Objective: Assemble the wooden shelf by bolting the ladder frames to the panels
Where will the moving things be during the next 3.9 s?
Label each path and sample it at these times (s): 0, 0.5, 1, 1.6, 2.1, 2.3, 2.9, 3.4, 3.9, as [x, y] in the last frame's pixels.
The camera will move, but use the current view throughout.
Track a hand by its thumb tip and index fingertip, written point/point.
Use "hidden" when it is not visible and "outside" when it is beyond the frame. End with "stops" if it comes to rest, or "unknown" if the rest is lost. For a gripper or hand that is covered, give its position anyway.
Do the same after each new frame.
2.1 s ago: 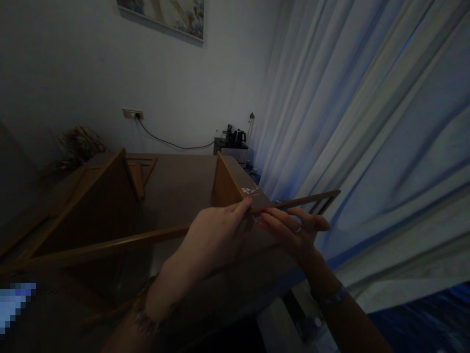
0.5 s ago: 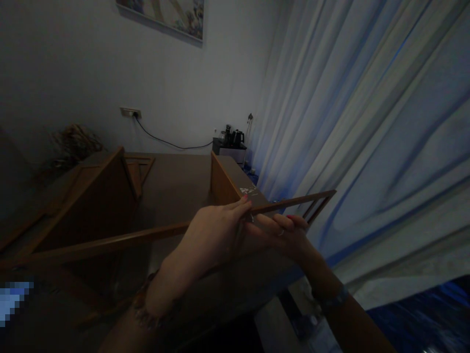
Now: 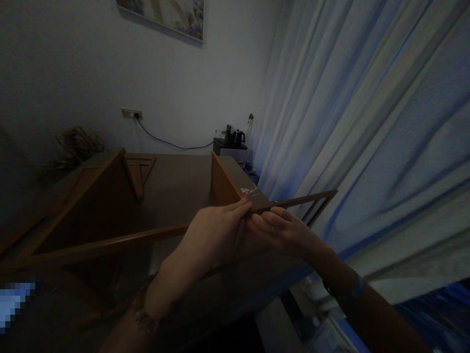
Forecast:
left hand: [242, 221]/[254, 205] [238, 222]/[247, 197] [240, 222]/[247, 181] [244, 219]/[253, 203] stops
right hand: [259, 229]/[247, 232] [254, 228]/[242, 233] [251, 221]/[239, 216] [255, 215]/[266, 215] [252, 219]/[251, 237] [253, 218]/[240, 236] [252, 221]/[237, 229] [248, 223]/[242, 225] [260, 247]/[249, 257]

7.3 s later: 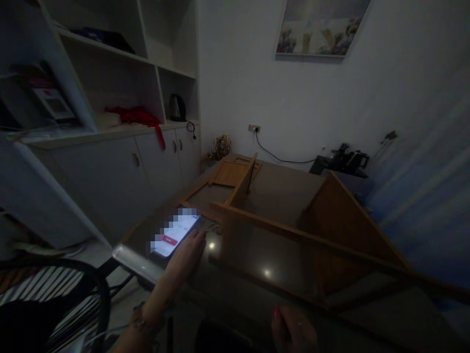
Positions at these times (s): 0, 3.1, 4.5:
left hand: [202, 241]/[207, 240] [201, 240]/[204, 240] [343, 334]/[346, 329]
right hand: [277, 311]/[275, 319] [307, 303]/[298, 300] outside

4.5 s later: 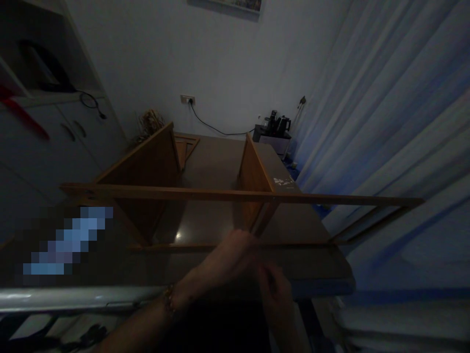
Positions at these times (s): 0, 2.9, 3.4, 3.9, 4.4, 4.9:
long wooden ladder frame: [263, 221] [289, 253] [289, 252] [290, 248] [273, 230] [266, 224]
wooden shelf panel: [255, 183] [267, 192] [267, 191] [267, 192] [259, 184] [256, 183]
left hand: [252, 255]/[256, 251] [241, 254]/[246, 249] [241, 252]/[246, 248] [243, 251]/[248, 237] [258, 246]/[251, 231] [263, 246]/[247, 234]

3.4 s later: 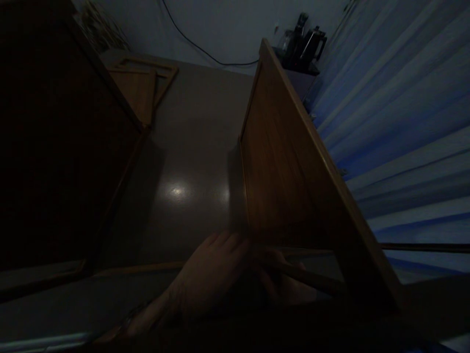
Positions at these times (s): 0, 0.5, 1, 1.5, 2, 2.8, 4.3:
long wooden ladder frame: [316, 281] [318, 275] [293, 245] [285, 236] [282, 240] [296, 241] [291, 243]
wooden shelf panel: [290, 178] [290, 179] [280, 168] [276, 168] [278, 171] stops
left hand: [241, 259]/[247, 249] [243, 258]/[250, 234] [266, 263]/[256, 232] [276, 270]/[250, 236] [276, 275]/[251, 238] [278, 279]/[253, 238] [277, 279]/[252, 235]

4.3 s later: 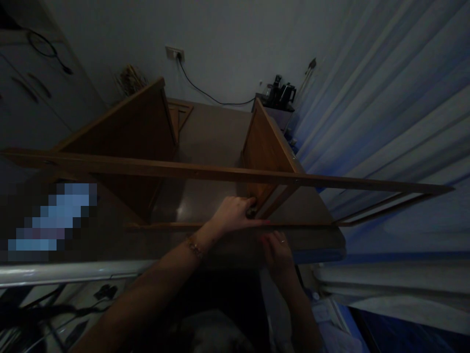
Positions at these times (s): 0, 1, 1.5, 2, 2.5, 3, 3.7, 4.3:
long wooden ladder frame: [276, 202] [280, 218] [284, 225] stops
wooden shelf panel: [265, 157] [271, 170] stops
left hand: [269, 224]/[252, 209] [273, 240]/[253, 224] [274, 245]/[256, 226] stops
right hand: [264, 239]/[260, 241] [258, 251]/[255, 253] [264, 258]/[258, 259] [259, 258]/[254, 261] [259, 258]/[256, 258] [257, 257]/[258, 258] [255, 257]/[253, 258] [257, 256]/[250, 255]

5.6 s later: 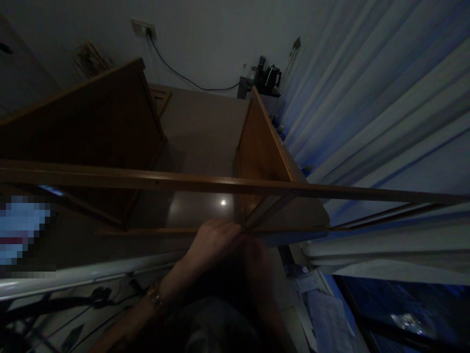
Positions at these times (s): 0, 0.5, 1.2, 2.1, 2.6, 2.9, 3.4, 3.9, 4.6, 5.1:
wooden shelf panel: [258, 157] [258, 157] [258, 157] [258, 157] [257, 140] stops
left hand: [242, 237]/[232, 239] [249, 239]/[238, 238] [236, 227]/[234, 229] [284, 222]/[282, 143] [302, 190]/[299, 166] [304, 168]/[296, 161] [304, 193]/[297, 170] [309, 183]/[299, 170] [300, 179]/[295, 169] [298, 179]/[295, 164]
right hand: [247, 242]/[242, 244] [249, 244]/[243, 243] [250, 241]/[253, 240] [246, 242]/[244, 243] [246, 242]/[243, 242] [249, 241]/[249, 240] [245, 244]/[239, 241] [249, 248]/[238, 242] [245, 242]/[237, 233] [250, 239]/[255, 239]

